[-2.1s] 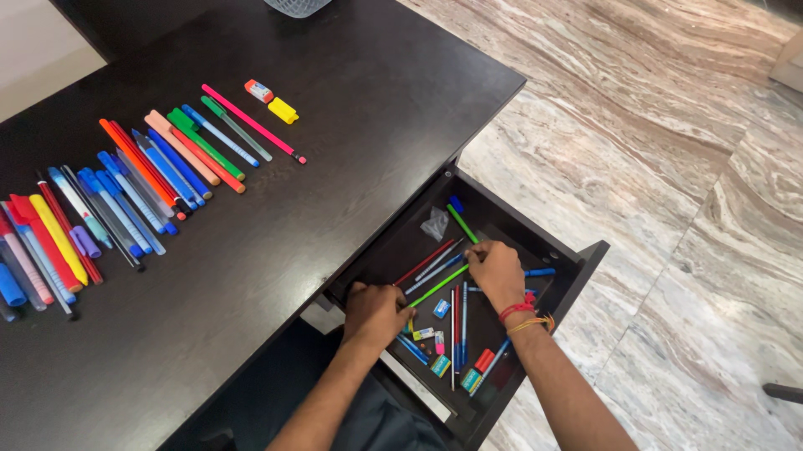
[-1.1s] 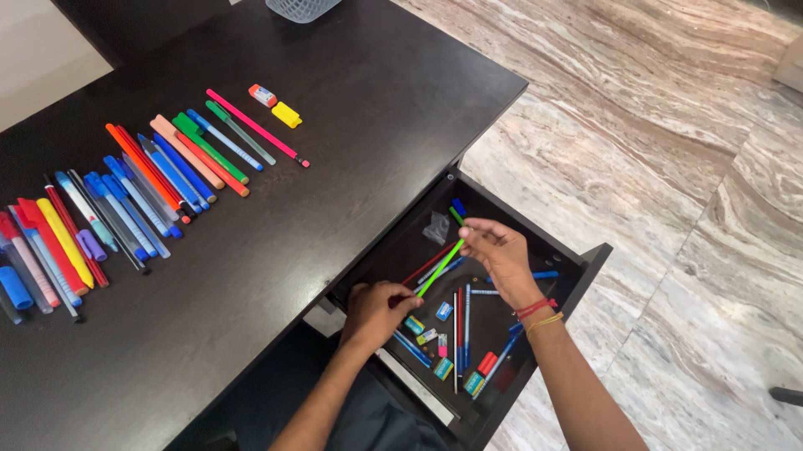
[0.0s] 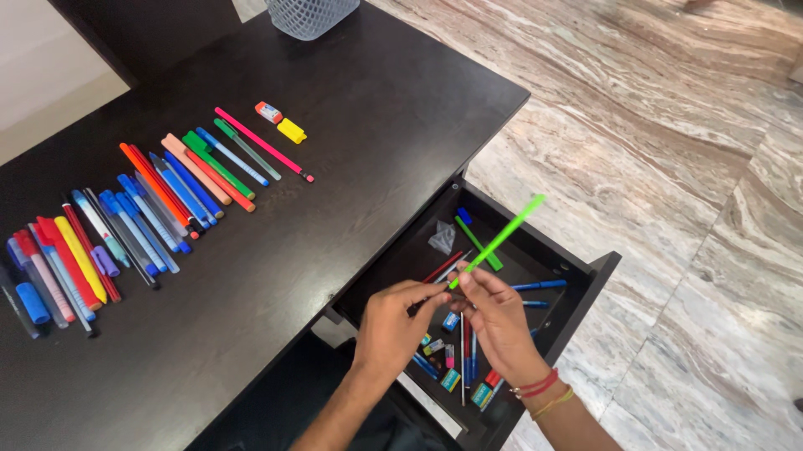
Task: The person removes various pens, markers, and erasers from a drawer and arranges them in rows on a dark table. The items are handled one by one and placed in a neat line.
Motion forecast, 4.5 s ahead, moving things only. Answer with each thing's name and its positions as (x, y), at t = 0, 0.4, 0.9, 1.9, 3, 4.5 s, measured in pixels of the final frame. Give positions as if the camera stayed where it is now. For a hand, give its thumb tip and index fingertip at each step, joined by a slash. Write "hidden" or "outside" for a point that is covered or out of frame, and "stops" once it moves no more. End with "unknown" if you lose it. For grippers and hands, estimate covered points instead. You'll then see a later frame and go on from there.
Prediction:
neon green pencil: (494, 243) (506, 234) (404, 222) (98, 185) (94, 237) (100, 243)
left hand: (443, 296)/(443, 285) (448, 288)/(450, 273) (385, 235)/(388, 209) outside (5, 221)/(24, 191) (26, 225)/(41, 199)
right hand: (470, 280)/(457, 268) (466, 279)/(452, 264) (422, 294)/(418, 271) (188, 261)/(179, 239) (96, 316)/(92, 306) (86, 334)/(71, 325)

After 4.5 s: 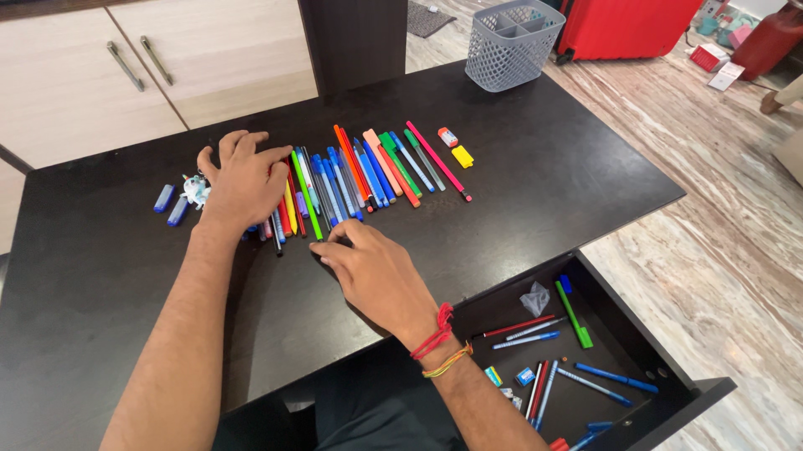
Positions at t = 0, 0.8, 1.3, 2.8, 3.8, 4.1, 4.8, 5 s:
red pencil with black end: (518, 326) (518, 326) (518, 326) (518, 326) (518, 326) (524, 326) (527, 325) (536, 317)
left hand: (277, 168)/(287, 153) (279, 168)/(289, 153) (281, 169)/(289, 149) (480, 221)/(483, 185) (500, 336)/(506, 323) (490, 329)/(495, 325) (490, 335)/(495, 326) (495, 335)/(502, 324)
right hand: (323, 260)/(314, 249) (324, 259)/(322, 245) (324, 260)/(323, 237) (555, 303)/(563, 265) (589, 313)/(579, 299) (584, 317)/(575, 307) (581, 312)/(572, 299) (583, 304)/(581, 292)

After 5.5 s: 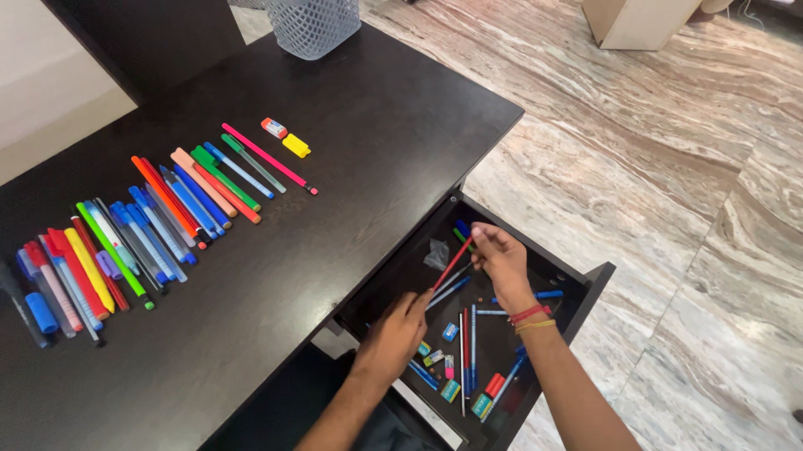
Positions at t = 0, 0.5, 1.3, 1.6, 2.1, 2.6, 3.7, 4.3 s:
red pencil with black end: (453, 263) (478, 246) (452, 230) (382, 243) (308, 221) (233, 148) (255, 153) (246, 158)
left hand: (423, 320)/(428, 291) (443, 307)/(450, 285) (433, 270)/(428, 242) (372, 228)/(361, 198) (273, 189)/(236, 143) (199, 111)/(158, 92) (204, 150)/(215, 112) (213, 142)/(221, 126)
right hand: (476, 232)/(472, 229) (467, 274)/(456, 261) (457, 286)/(446, 269) (412, 302)/(399, 282) (383, 290)/(377, 268) (338, 223)/(340, 198) (312, 191)/(313, 178) (298, 200)/(298, 183)

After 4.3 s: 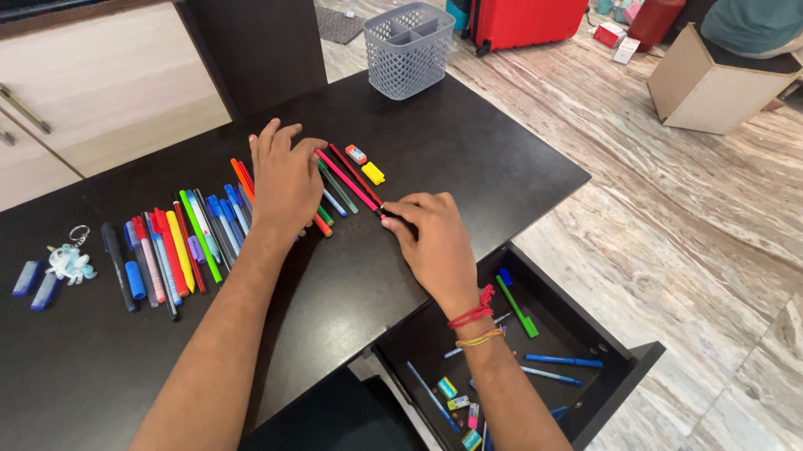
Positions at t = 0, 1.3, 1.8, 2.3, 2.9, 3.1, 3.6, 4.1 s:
red pencil with black end: (356, 178) (339, 187) (330, 174) stops
pink pencil: (350, 183) (335, 192) (331, 184) stops
left hand: (312, 157)/(321, 144) (323, 186)/(342, 188) (320, 183)/(336, 180) (379, 191)/(395, 189) (521, 333)/(549, 314) (491, 340)/(501, 323) (450, 352)/(452, 332) (460, 341)/(451, 336)
right hand: (384, 221)/(386, 206) (389, 219)/(383, 209) (392, 238)/(393, 220) (433, 312)/(424, 280) (538, 292)/(530, 282) (540, 296)/(529, 286) (528, 302)/(518, 295) (519, 313)/(505, 303)

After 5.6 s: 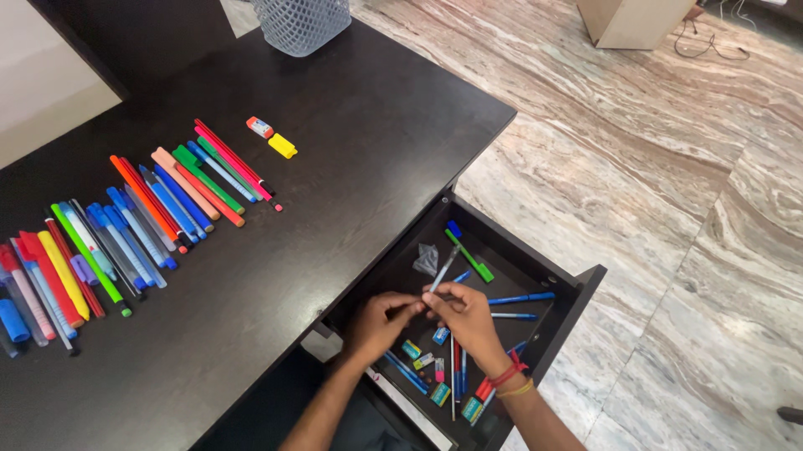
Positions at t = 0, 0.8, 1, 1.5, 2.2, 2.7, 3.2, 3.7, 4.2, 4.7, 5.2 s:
grey pen with black cap: (443, 271) (444, 230) (362, 190) (204, 161) (230, 192) (233, 196) (238, 198) stops
pale pen with blue cap: (459, 279) (459, 279) (459, 279) (459, 279) (459, 279) (459, 279) (459, 279) (459, 279) (459, 279) (442, 287) (438, 292)
left hand: (420, 307)/(421, 301) (405, 266)/(418, 248) (332, 235)/(345, 221) (173, 140)/(143, 114) (165, 198)/(191, 165) (157, 187)/(178, 171) (172, 192)/(189, 175) (253, 210)/(274, 185) (441, 325)/(455, 299) (420, 309)/(413, 300) (416, 311)/(411, 306)
right hand: (429, 298)/(425, 292) (429, 250)/(422, 228) (362, 227)/(358, 198) (251, 203)/(241, 177) (249, 235)/(247, 209) (257, 227)/(253, 213) (253, 246)/(245, 221) (351, 318)/(344, 276) (473, 261)/(469, 252) (474, 262)/(473, 255) (464, 271)/(465, 266)

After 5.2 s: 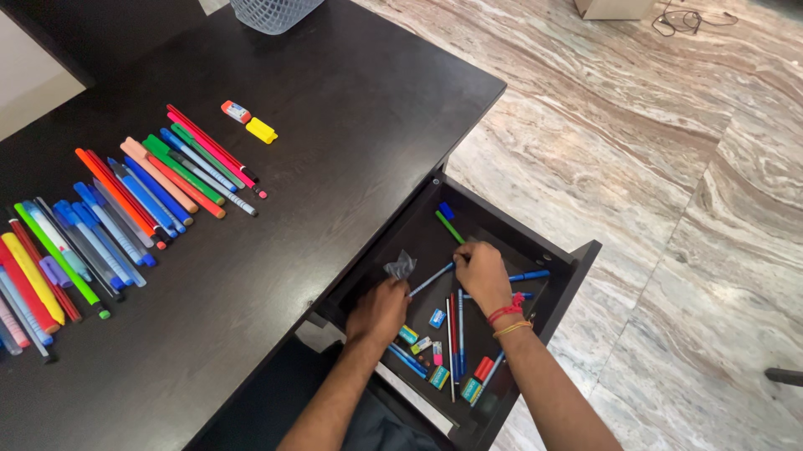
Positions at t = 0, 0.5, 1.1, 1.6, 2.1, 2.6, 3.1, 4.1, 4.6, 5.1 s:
pale pen with blue cap: (432, 279) (430, 246) (432, 241) (434, 229) (193, 180) outside (36, 253) (56, 247) (57, 247) (70, 253)
left hand: (409, 299)/(404, 294) (406, 283)/(409, 276) (413, 282)/(415, 258) (420, 246)/(428, 205) (146, 172)/(122, 105) outside outside outside outside outside
right hand: (457, 256)/(458, 251) (437, 247)/(429, 240) (424, 265)/(421, 254) (433, 257)/(429, 240) (243, 263)/(242, 238) (29, 325)/(26, 298) (49, 316)/(53, 297) (76, 303)/(54, 294) (78, 312)/(66, 300) (114, 339)/(104, 330)

